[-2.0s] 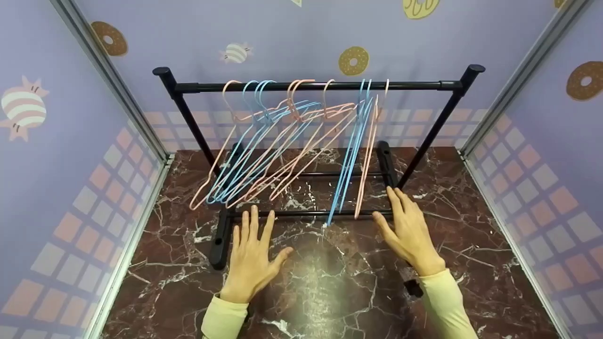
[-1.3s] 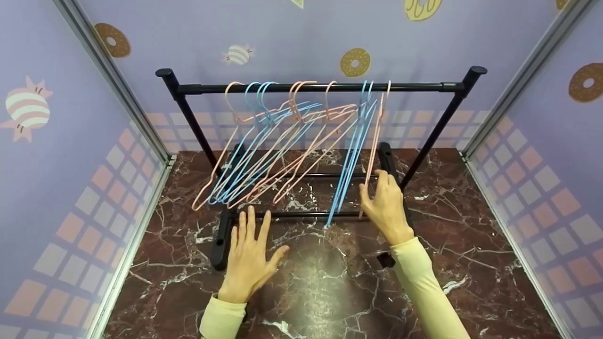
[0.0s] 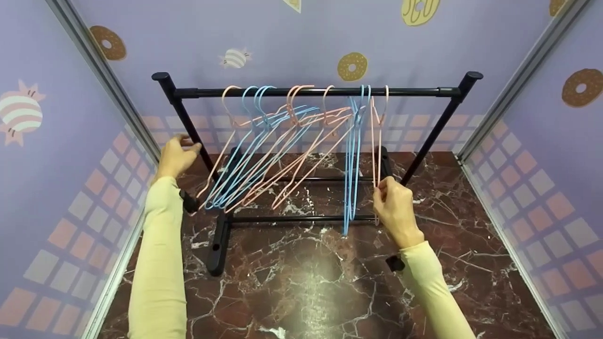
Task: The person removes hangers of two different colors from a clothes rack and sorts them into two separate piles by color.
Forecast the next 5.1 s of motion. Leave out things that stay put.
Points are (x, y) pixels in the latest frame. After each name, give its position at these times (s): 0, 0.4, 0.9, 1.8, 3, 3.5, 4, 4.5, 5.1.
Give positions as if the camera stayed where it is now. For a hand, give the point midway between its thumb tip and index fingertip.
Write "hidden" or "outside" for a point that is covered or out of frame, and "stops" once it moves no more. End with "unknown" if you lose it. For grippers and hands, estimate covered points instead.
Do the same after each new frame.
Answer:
pink wire hanger: (377, 153) (373, 154) (380, 153) (384, 149) (449, 178) (508, 176) (466, 194) (440, 206) (440, 213)
right hand: (374, 185) (372, 186) (376, 186) (383, 186) (460, 232) (472, 228) (450, 229) (437, 238) (439, 248)

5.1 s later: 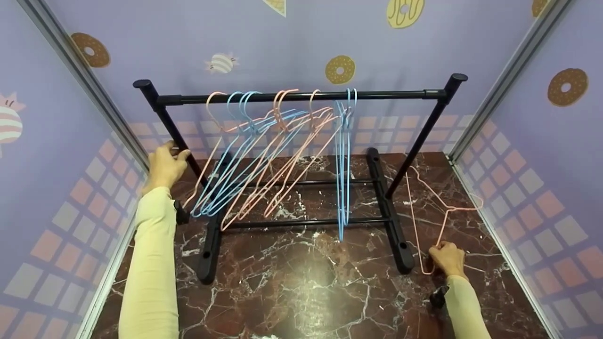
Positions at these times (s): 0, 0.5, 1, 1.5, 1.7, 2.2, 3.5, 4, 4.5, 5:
blue wire hanger: (348, 158) (348, 158) (348, 158) (348, 158) (348, 158) (348, 158) (355, 152) (365, 151) (376, 167) (370, 203)
right hand: (432, 249) (428, 248) (428, 250) (428, 238) (417, 222) (379, 184) (353, 165) (366, 171) (382, 195) (394, 224)

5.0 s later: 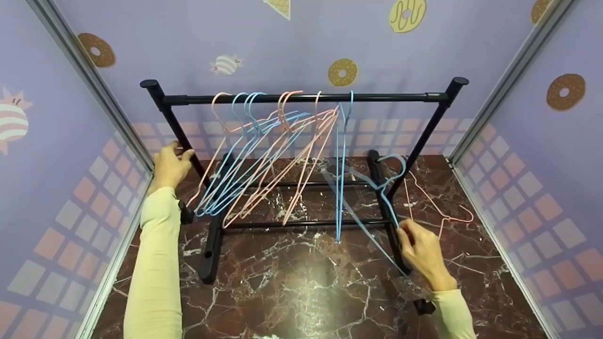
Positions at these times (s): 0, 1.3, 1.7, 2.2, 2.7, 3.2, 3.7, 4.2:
blue wire hanger: (371, 204) (308, 283) (304, 280) (304, 284) stops
right hand: (395, 225) (342, 271) (336, 264) (336, 267) (337, 267) (347, 246) (358, 203) (345, 185)

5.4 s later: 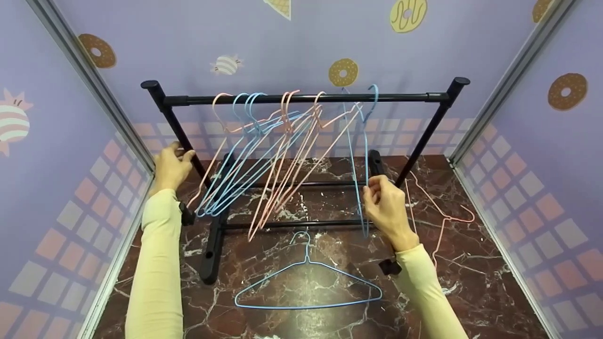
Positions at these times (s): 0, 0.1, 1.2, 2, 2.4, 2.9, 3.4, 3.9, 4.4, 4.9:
blue hanger with small hooks: (360, 158) (362, 158) (372, 175) (363, 202) (338, 227) (316, 254) (309, 267) (309, 278) (311, 283) (311, 284)
right hand: (363, 183) (366, 184) (377, 209) (390, 234) (385, 243) (369, 254) (358, 259) (355, 264) stops

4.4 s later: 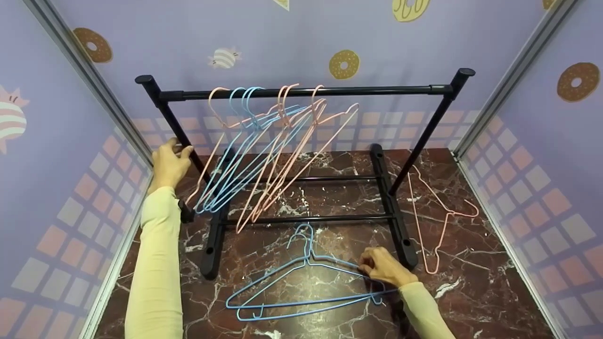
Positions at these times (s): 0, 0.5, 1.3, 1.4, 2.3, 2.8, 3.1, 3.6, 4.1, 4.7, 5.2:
pink wire hanger: (310, 150) (310, 150) (310, 150) (310, 150) (310, 150) (314, 147) (315, 145) (316, 145) (336, 148) (348, 156) (370, 184)
right hand: (359, 264) (356, 262) (340, 200) (338, 195) (294, 159) (296, 164) (305, 163) (312, 163) (336, 173) (358, 187) (390, 211)

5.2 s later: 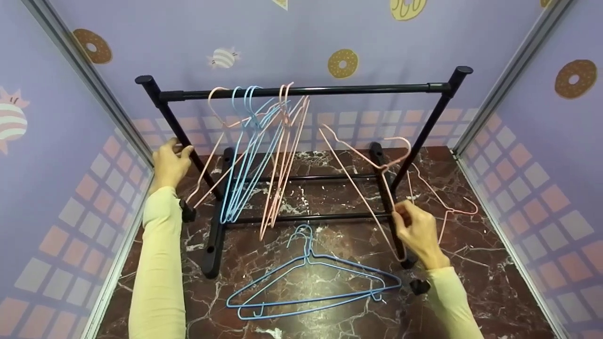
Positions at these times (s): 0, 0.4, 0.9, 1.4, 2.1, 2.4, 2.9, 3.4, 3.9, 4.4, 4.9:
pink wire hanger: (370, 182) (398, 193) (456, 208) (476, 206) (447, 206) (436, 211) (431, 217) stops
right hand: (391, 208) (417, 223) (469, 242) (475, 240) (450, 230) (442, 230) (437, 236) (438, 238) (435, 223) (367, 188) (306, 173)

